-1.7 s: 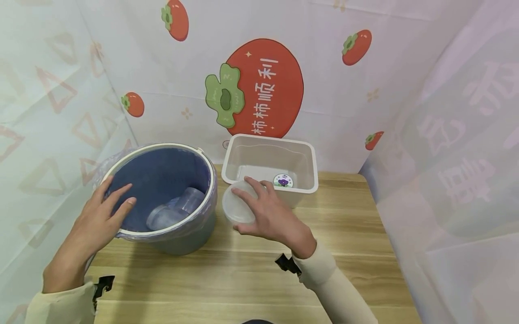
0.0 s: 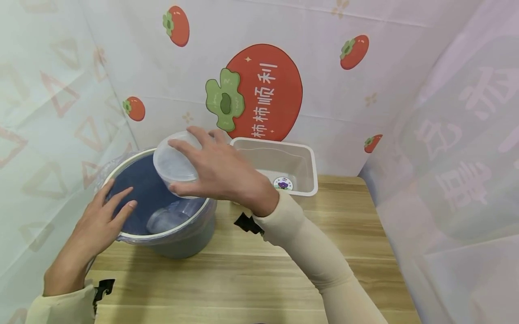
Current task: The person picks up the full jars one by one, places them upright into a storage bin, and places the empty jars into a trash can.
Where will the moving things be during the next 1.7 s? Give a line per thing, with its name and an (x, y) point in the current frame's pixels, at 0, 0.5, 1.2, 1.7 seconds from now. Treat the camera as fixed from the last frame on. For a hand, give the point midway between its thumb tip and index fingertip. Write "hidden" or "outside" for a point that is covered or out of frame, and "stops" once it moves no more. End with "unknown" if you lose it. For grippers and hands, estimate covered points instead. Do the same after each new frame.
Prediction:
empty clear plastic jar with translucent lid: (178, 161) (160, 167) (162, 183) (169, 192)
right hand: (168, 165) (151, 171) (152, 188) (158, 195)

